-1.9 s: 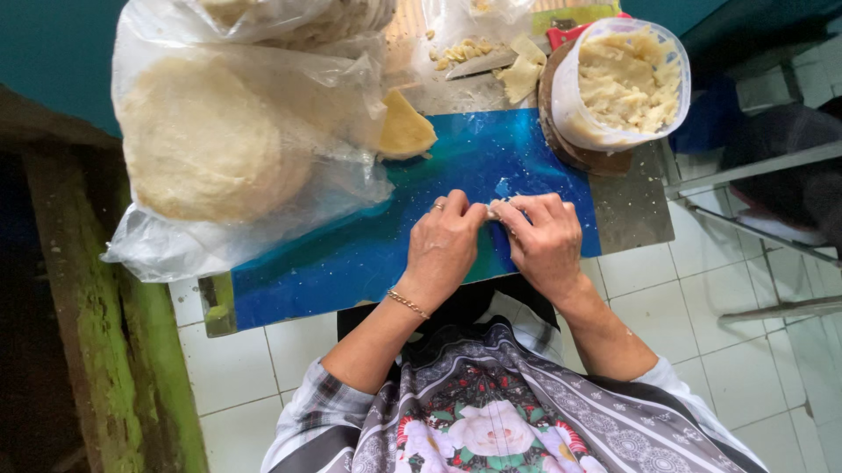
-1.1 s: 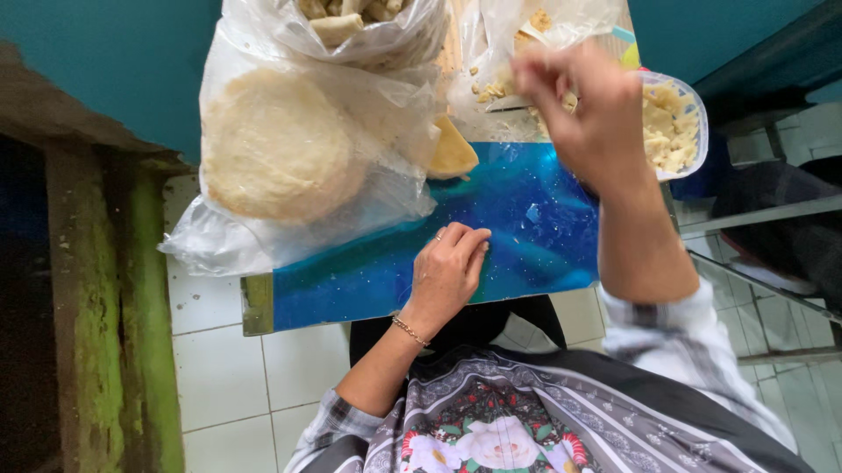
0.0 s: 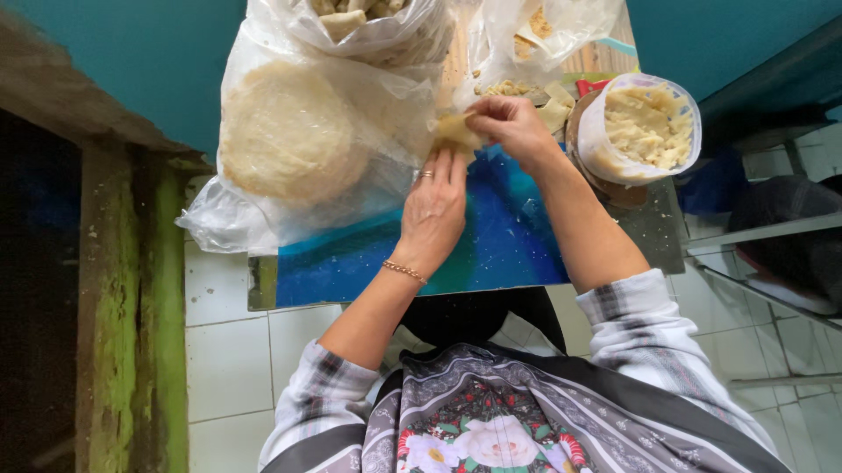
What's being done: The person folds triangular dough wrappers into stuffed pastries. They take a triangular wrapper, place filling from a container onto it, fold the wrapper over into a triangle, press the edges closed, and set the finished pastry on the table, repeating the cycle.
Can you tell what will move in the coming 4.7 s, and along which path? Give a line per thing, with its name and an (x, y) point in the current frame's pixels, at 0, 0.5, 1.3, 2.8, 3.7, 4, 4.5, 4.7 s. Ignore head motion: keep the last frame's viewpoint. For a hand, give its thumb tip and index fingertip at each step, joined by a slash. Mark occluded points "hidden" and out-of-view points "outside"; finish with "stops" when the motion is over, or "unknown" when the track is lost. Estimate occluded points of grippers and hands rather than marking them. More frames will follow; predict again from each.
yellow triangular dough wrapper: hidden hidden hidden (534, 229) (457, 220) stops
thin pale triangular dough wrapper: (457, 131) (472, 187) (486, 228) (482, 243) (462, 249) (471, 255) (468, 263) (467, 265)
left hand: (454, 182)/(457, 150) (474, 199)/(477, 186) (485, 241)/(491, 231) (475, 249)/(478, 241) (461, 268)/(468, 260) (472, 270)/(473, 260) (475, 271)/(472, 267) (478, 273)/(474, 267)
right hand: (473, 119)/(467, 115) (493, 220)/(495, 195) (510, 240)/(502, 227) (567, 227)/(559, 222) (472, 277)/(473, 246) (492, 264)/(490, 255) (502, 263)/(493, 254) (494, 269)/(493, 264)

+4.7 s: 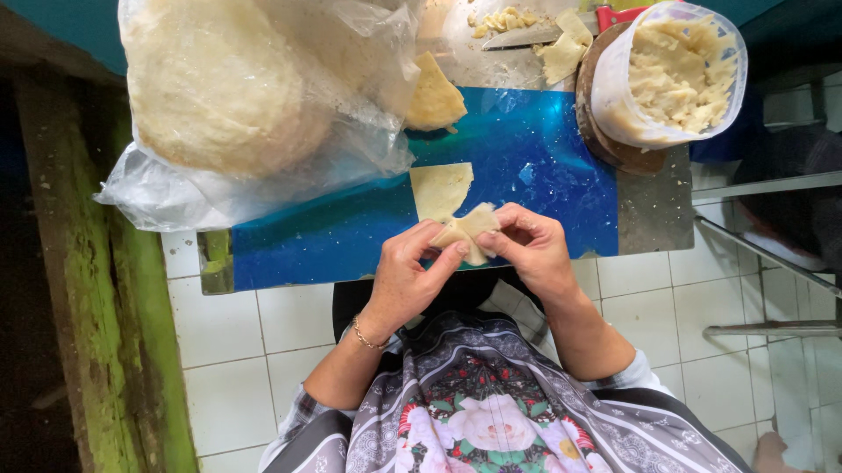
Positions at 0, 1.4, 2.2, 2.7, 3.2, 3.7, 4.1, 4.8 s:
thin pale triangular dough wrapper: (479, 229) (569, 114) (506, 118) stops
thin pale triangular dough wrapper: hidden hidden (489, 220) (506, 140) (503, 151) stops
thin pale triangular dough wrapper: hidden hidden hidden hidden hidden (485, 236) (523, 165) (505, 176)
thin pale triangular dough wrapper: (451, 236) (430, 236) (473, 237) (442, 242) (470, 240) (457, 241) (445, 246) (496, 245)
left hand: (464, 246)/(459, 238) (429, 237)/(431, 239) (471, 230)/(469, 233) (438, 237)/(439, 241) (464, 249)/(471, 242) (461, 251)/(461, 247) (441, 244)/(443, 244) (493, 256)/(495, 244)
right hand: (482, 238)/(482, 231) (571, 112)/(573, 115) (499, 225)/(492, 220) (506, 165)/(508, 151) (510, 178)/(517, 149) (504, 226)/(497, 217) (521, 186)/(524, 177) (512, 241)/(502, 230)

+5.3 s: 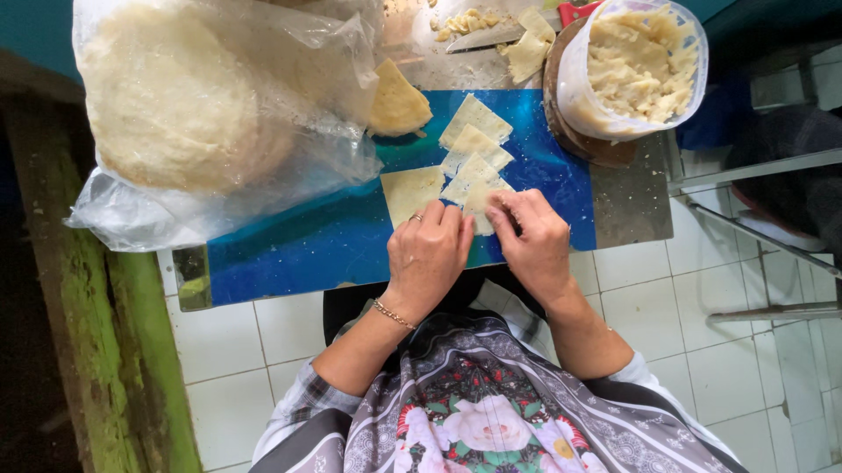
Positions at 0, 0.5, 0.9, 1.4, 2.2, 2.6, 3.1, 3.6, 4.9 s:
yellow triangular dough wrapper: (410, 191) (420, 190) (427, 227) (452, 237) (455, 261) (472, 274) (464, 269) (444, 268) (508, 238)
left hand: (473, 218)/(455, 227) (409, 198)/(394, 172) (420, 235)/(407, 215) (457, 269)/(442, 254) (448, 267)/(446, 258) (451, 281)/(447, 242) (445, 281)/(448, 273) (434, 268)/(436, 262) (445, 268)/(446, 260)
right hand: (491, 209)/(495, 198) (491, 205)/(491, 196) (454, 235)/(455, 199) (473, 238)/(468, 240) (469, 261)/(467, 259) (490, 253)/(496, 238) (486, 253)/(485, 233) (463, 289)/(471, 280) (527, 228)/(536, 218)

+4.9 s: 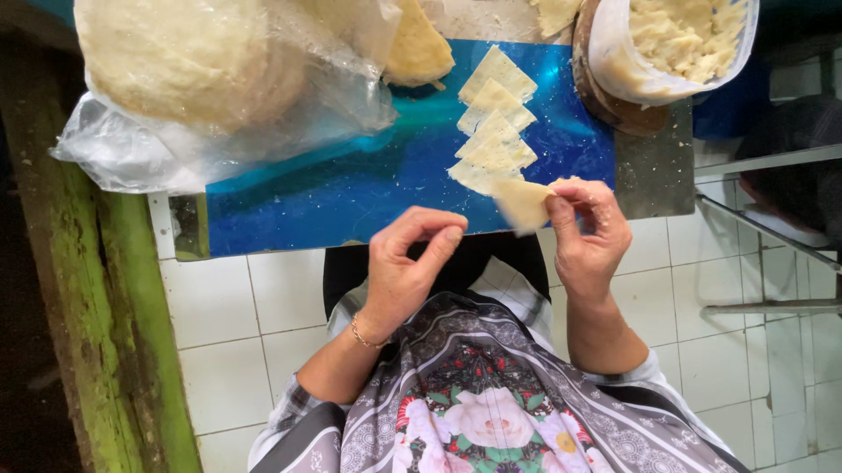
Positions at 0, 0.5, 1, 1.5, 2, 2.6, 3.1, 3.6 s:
yellow triangular dough wrapper: (522, 205) (498, 189) stops
left hand: (455, 231)/(457, 223) (462, 208)/(465, 198) (459, 209)/(468, 201) (457, 207)/(465, 199) (456, 202)/(464, 197) (454, 200)/(465, 195) (461, 206)/(471, 192) (462, 204)/(469, 195)
right hand: (542, 196)/(553, 185) (479, 219)/(477, 206) (644, 114)/(704, 55) (658, 106)/(673, 95) (650, 101)/(669, 90) (644, 93)/(689, 77) (516, 188)/(487, 166) (535, 110)/(487, 86)

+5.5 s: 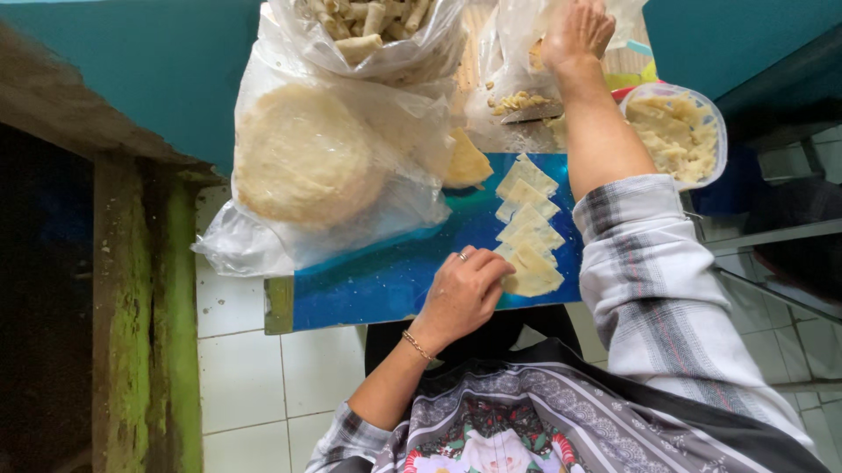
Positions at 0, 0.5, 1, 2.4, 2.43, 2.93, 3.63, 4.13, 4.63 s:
small plastic spoon: hidden hidden (544, 47) (539, 271) (540, 271) (576, 133) hidden hidden hidden
left hand: (498, 280)/(507, 273) (501, 285)/(510, 278) (496, 277)/(505, 272) (511, 301)/(530, 277) (512, 303)/(531, 278) (498, 297)/(509, 275) (507, 294)/(495, 285) (497, 287)/(496, 275) (495, 289)/(486, 282)
right hand: (559, 20)/(566, 8) (550, 7)/(564, 3) (572, 7)/(574, 17) (562, 272)/(563, 264) (563, 272)/(564, 264) (604, 144)/(603, 146) (565, 248)/(568, 242) (542, 276)/(513, 258) (556, 287)/(563, 277)

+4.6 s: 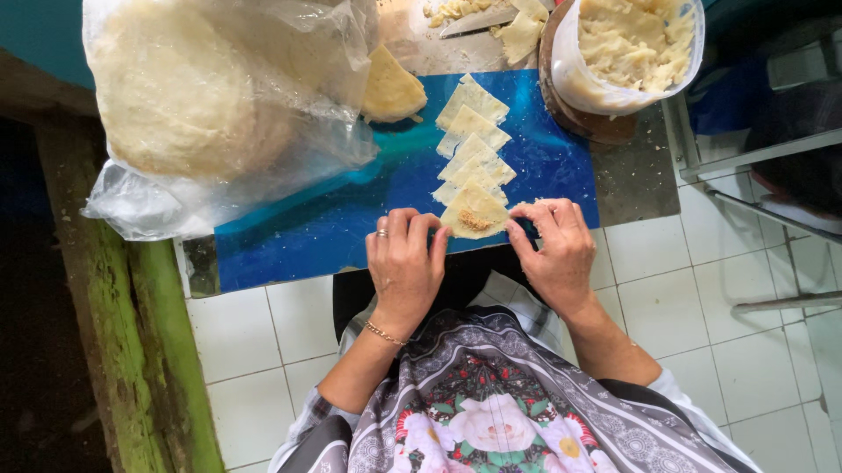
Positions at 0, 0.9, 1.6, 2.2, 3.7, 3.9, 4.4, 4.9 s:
yellow triangular dough wrapper: (475, 213) (476, 216) (473, 225) (474, 227) (479, 236) stops
left hand: (446, 230)/(435, 223) (465, 246)/(466, 230) (464, 244)/(464, 237) (467, 248)/(469, 240) (464, 253)/(468, 244) (472, 253)/(466, 245) (468, 248)/(466, 244) (471, 249)/(475, 230)
right hand: (513, 223)/(519, 211) (492, 244)/(499, 224) (481, 247)/(489, 237) (482, 244)/(486, 238) (480, 253)/(489, 243) (482, 255)/(490, 248) (486, 252)/(492, 243) (496, 247)/(492, 236)

